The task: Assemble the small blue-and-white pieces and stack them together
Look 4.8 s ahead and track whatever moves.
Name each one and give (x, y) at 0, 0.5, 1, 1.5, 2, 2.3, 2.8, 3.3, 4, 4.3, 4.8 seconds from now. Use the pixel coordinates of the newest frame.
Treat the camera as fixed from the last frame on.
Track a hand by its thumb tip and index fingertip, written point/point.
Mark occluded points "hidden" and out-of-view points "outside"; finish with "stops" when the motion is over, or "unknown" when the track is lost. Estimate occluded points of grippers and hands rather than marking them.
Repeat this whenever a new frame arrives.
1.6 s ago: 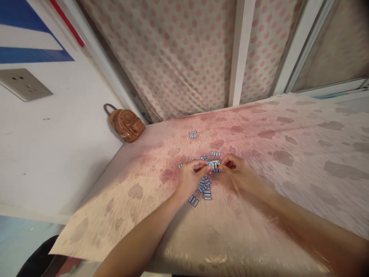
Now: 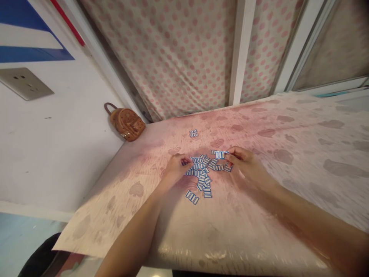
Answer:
stack of blue-and-white pieces: (220, 155) (219, 155) (215, 162) (215, 164) (215, 165) (215, 164) (217, 165) (216, 165) stops
left hand: (191, 163)/(192, 163) (194, 166)/(194, 165) (210, 164)/(207, 164) (210, 163)/(209, 164) stops
right hand: (226, 154)/(228, 160) (224, 155)/(227, 161) (219, 160)/(220, 166) (220, 161)/(223, 164) (218, 163)/(220, 166) (219, 158)/(221, 164) (218, 157)/(213, 163) (218, 157)/(213, 164) (217, 160)/(217, 170) (217, 160)/(216, 169) (214, 164)/(211, 166)

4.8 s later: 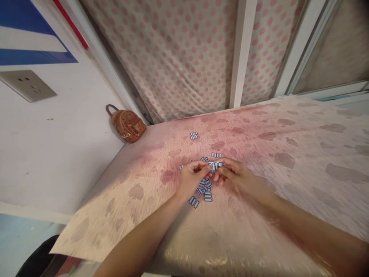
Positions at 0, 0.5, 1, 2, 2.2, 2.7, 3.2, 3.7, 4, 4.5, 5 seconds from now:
stack of blue-and-white pieces: (215, 165) (216, 165) (216, 165) (220, 158) (220, 158) (212, 169) (213, 169) stops
small blue-and-white striped piece: hidden hidden hidden (194, 169) (193, 169) (207, 164) (210, 163) (212, 163) stops
left hand: (212, 165)/(212, 167) (213, 165)/(212, 167) (210, 163)/(211, 166) (191, 170)/(189, 167) (190, 170)/(189, 168) (205, 167)/(206, 168) (208, 166)/(206, 168) (208, 168)/(208, 169) (208, 165)/(209, 167) (209, 167)/(210, 170) (211, 166)/(213, 170)
right hand: (215, 167)/(212, 169) (216, 170)/(208, 164) (220, 166)/(219, 171) (226, 159)/(226, 166) (225, 160)/(225, 166) (217, 169)/(220, 177) (219, 169)/(220, 175) stops

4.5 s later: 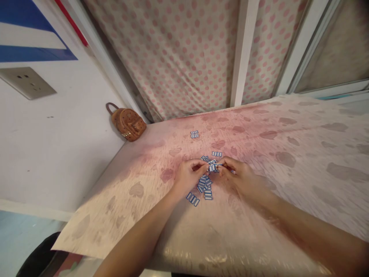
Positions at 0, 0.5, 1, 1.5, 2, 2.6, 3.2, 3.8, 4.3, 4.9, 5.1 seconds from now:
stack of blue-and-white pieces: (213, 167) (214, 165) (214, 166) (215, 167) (214, 167) (213, 166) (218, 161) (218, 160) (212, 168) stops
small blue-and-white striped piece: hidden hidden hidden hidden hidden hidden (189, 174) (190, 172) (206, 164) (212, 162) (213, 162)
left hand: (209, 165)/(210, 168) (211, 165)/(213, 169) (209, 167)/(212, 167) (212, 168)/(214, 169) (209, 167)/(211, 169) (209, 166)/(211, 170) (189, 162)/(190, 162) (191, 176)/(188, 173) (210, 169)/(204, 172) (210, 168)/(213, 172) (210, 165)/(211, 171)
right hand: (220, 167)/(222, 175) (221, 167)/(221, 173) (221, 167)/(222, 174) (221, 167)/(222, 173) (218, 172)/(212, 156) (217, 168)/(212, 168) (224, 160)/(225, 169) (224, 159)/(225, 168) (217, 166)/(221, 177) stops

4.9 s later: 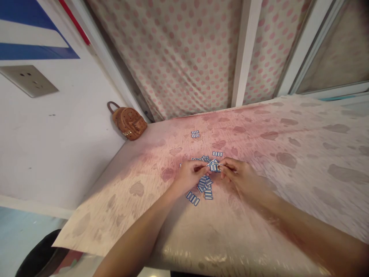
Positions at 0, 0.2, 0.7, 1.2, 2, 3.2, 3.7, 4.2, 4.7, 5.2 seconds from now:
left hand: (211, 168)/(213, 171) (210, 165)/(211, 171) (210, 171)/(211, 172) (213, 170)/(215, 174) (213, 166)/(213, 173) (218, 173)/(219, 159) (216, 169)/(221, 161) (216, 168)/(220, 164) stops
right hand: (221, 166)/(224, 177) (220, 167)/(223, 177) (220, 168)/(222, 177) (220, 167)/(223, 177) (218, 172)/(210, 163) (219, 168)/(215, 170) (220, 170)/(216, 171) (219, 172)/(215, 172) stops

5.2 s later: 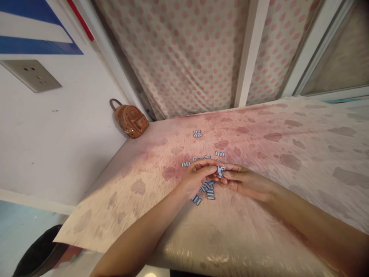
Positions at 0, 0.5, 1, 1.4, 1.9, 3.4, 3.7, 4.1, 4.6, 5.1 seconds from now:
stack of blue-and-white pieces: (221, 171) (220, 171) (221, 171) (220, 171) (220, 172) (219, 171) (219, 164) (217, 165) (222, 158) (221, 158)
left hand: (219, 168)/(222, 166) (219, 168)/(222, 166) (219, 169)/(222, 166) (219, 168)/(222, 166) (217, 168)/(222, 166) (216, 165)/(221, 166) (215, 164)/(214, 165) (213, 163)/(213, 165) (190, 159)/(189, 160) (194, 162)/(194, 161)
right hand: (222, 173)/(218, 174) (222, 173)/(219, 173) (222, 174)/(219, 173) (222, 173)/(219, 173) (222, 174)/(219, 173) (222, 173)/(218, 173) (221, 163)/(225, 173) (221, 166)/(224, 173) (226, 158)/(230, 167) (226, 159)/(228, 167)

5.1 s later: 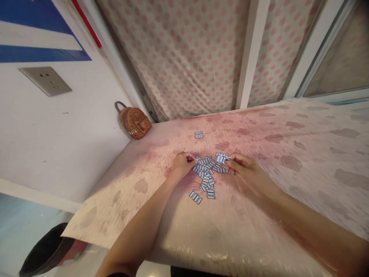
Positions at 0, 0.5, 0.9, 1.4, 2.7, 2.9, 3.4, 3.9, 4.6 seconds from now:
stack of blue-and-white pieces: (221, 158) (221, 160) (218, 163) (219, 164) (219, 165) (220, 165) (220, 166) (219, 164) (190, 139)
small blue-and-white striped piece: (200, 161) (198, 153) (216, 162) hidden hidden hidden hidden hidden hidden
left hand: (195, 162)/(195, 162) (193, 155)/(193, 153) (214, 164)/(212, 164) (214, 166)/(217, 164) (216, 164)/(215, 166) (215, 164)/(215, 166) (218, 166)/(219, 169) (215, 163)/(215, 164) (189, 141)/(187, 142)
right hand: (225, 159)/(228, 167) (224, 161)/(228, 169) (223, 165)/(225, 173) (224, 165)/(226, 173) (224, 169)/(214, 160) (224, 168)/(214, 161) (222, 169)/(213, 162) (226, 162)/(225, 168) (227, 162)/(223, 166)

